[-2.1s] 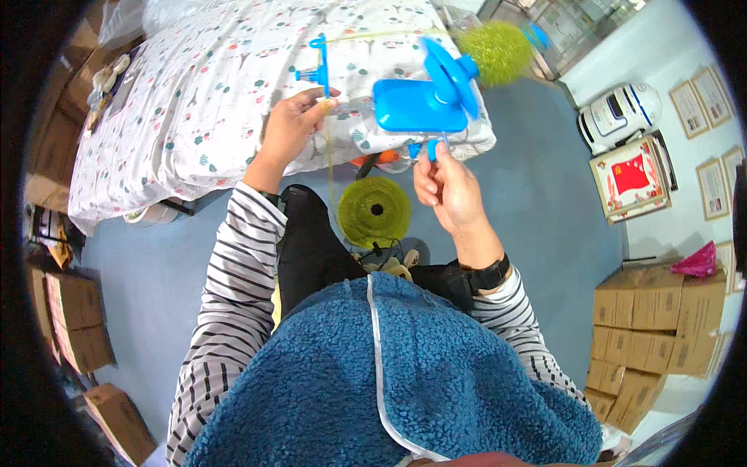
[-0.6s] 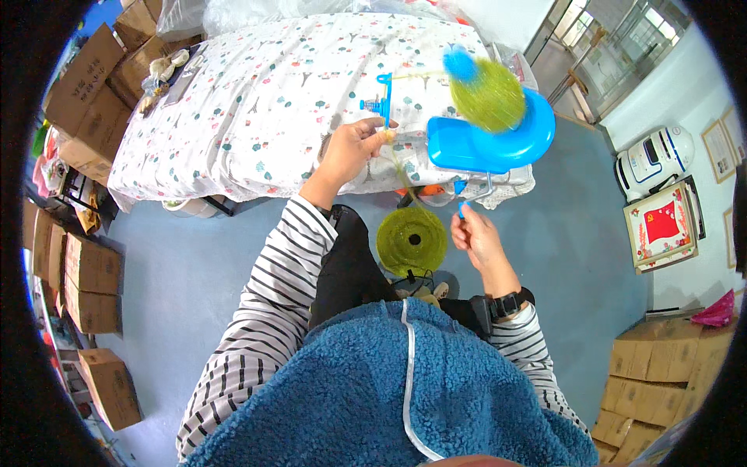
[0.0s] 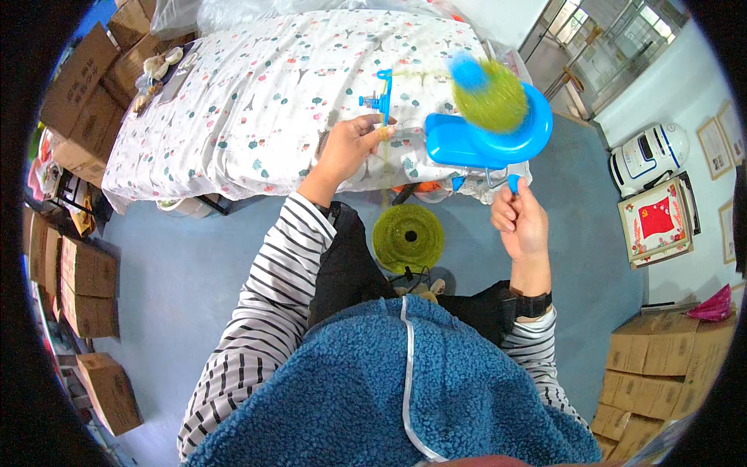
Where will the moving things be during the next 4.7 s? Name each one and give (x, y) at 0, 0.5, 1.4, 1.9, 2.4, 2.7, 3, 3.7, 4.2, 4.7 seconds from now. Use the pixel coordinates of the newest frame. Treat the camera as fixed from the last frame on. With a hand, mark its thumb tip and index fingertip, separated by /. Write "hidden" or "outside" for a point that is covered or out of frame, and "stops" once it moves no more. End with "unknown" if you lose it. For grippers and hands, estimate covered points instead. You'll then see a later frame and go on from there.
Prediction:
right hand: (526, 179)/(508, 199) (464, 194)/(452, 216) (510, 177)/(492, 199) (465, 196)/(455, 218) (518, 196)/(506, 213) (530, 180)/(513, 199) (485, 179)/(468, 203) (508, 199)/(497, 215) (501, 176)/(484, 200) (478, 200)/(468, 221)

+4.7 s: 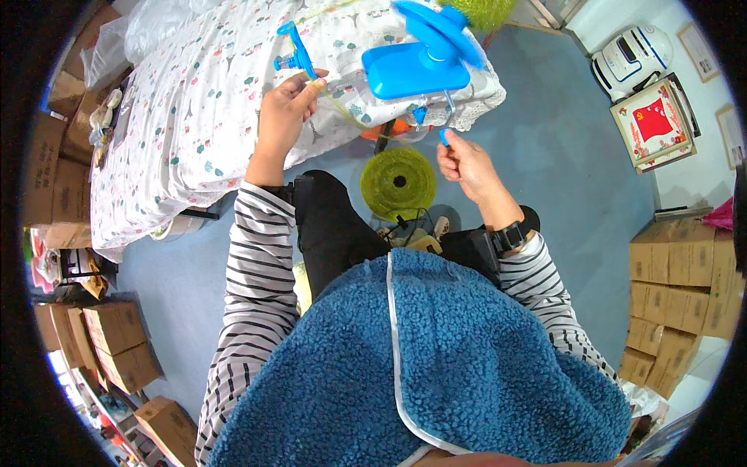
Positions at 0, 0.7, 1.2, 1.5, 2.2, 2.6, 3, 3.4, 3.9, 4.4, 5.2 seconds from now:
right hand: (449, 128)/(444, 154) (441, 104)/(431, 139) (471, 122)/(464, 146) (501, 94)/(487, 120) (447, 129)/(441, 154) (505, 101)/(492, 125) (448, 104)/(437, 139) (438, 132)/(438, 160) (497, 101)/(483, 127) (427, 116)/(420, 155) (503, 110)/(489, 131)

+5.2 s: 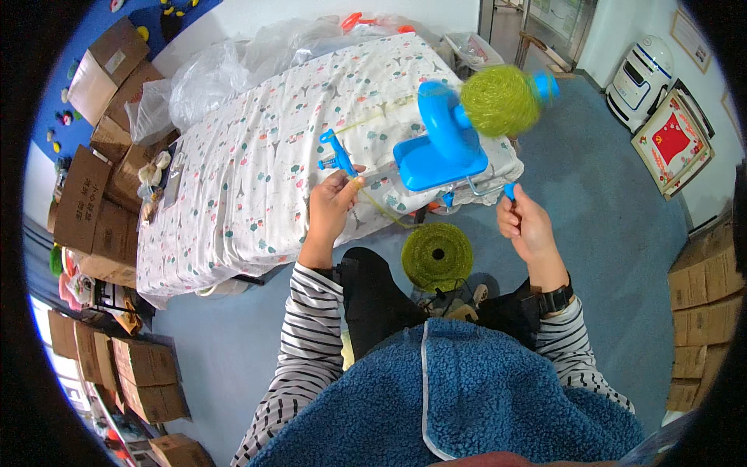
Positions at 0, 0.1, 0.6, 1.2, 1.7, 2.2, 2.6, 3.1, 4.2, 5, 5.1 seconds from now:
right hand: (519, 185)/(508, 207) (519, 179)/(506, 204) (459, 196)/(453, 231) (486, 206)/(486, 227) (504, 174)/(490, 202) (453, 210)/(452, 238) (507, 193)/(500, 213) (472, 186)/(463, 217) (506, 173)/(494, 200) (477, 207)/(472, 227) (488, 203)/(484, 223)

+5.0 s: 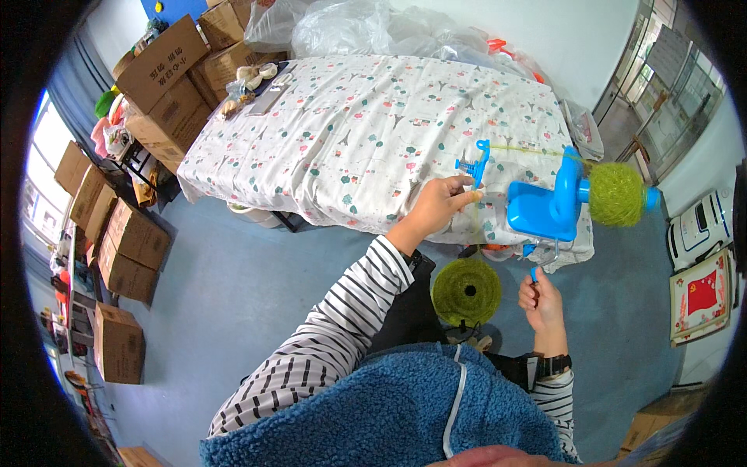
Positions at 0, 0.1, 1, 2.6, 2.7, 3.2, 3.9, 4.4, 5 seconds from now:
left hand: (478, 195)/(478, 187) (479, 195)/(477, 186) (478, 195)/(477, 187) (476, 195)/(469, 184) (476, 195)/(469, 185) (472, 192)/(473, 187) (504, 235)/(505, 197) (495, 222)/(495, 210) (490, 223)/(495, 209)
right hand: (543, 268)/(531, 283) (553, 269)/(541, 285) (552, 252)/(535, 271) (531, 259)/(518, 278) (530, 261)/(518, 279) (588, 264)/(575, 279) (589, 250)/(571, 265) (552, 247)/(531, 263) (558, 268)/(550, 283)

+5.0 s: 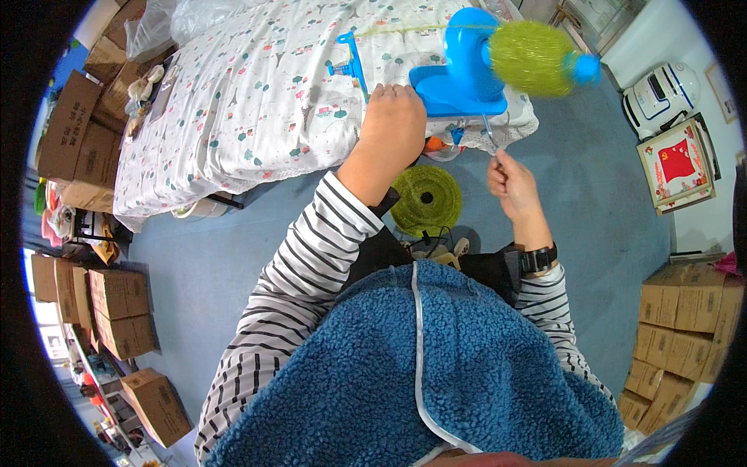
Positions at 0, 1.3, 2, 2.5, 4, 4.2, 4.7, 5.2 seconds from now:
left hand: (403, 121)/(404, 104) (407, 119)/(404, 104) (407, 118)/(404, 106) (424, 117)/(407, 104) (433, 116)/(406, 105) stops
right hand: (501, 148)/(497, 167) (523, 140)/(515, 159) (459, 144)/(446, 164) (532, 134)/(519, 146) (472, 125)/(452, 148) (458, 144)/(447, 168) (535, 124)/(518, 145) (457, 138)/(439, 162)

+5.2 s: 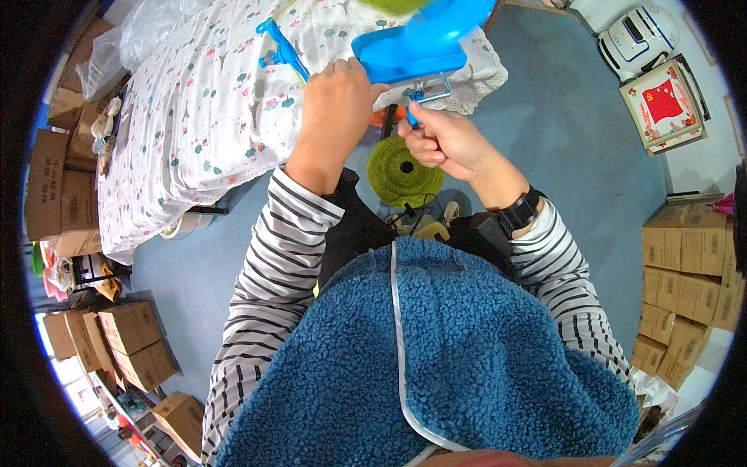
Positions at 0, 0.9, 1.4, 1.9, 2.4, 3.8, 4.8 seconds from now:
right hand: (415, 103)/(400, 132) (484, 66)/(464, 96) (421, 114)/(421, 137) (503, 80)/(492, 100) (416, 104)/(410, 131) (469, 107)/(459, 125) (440, 113)/(432, 134)

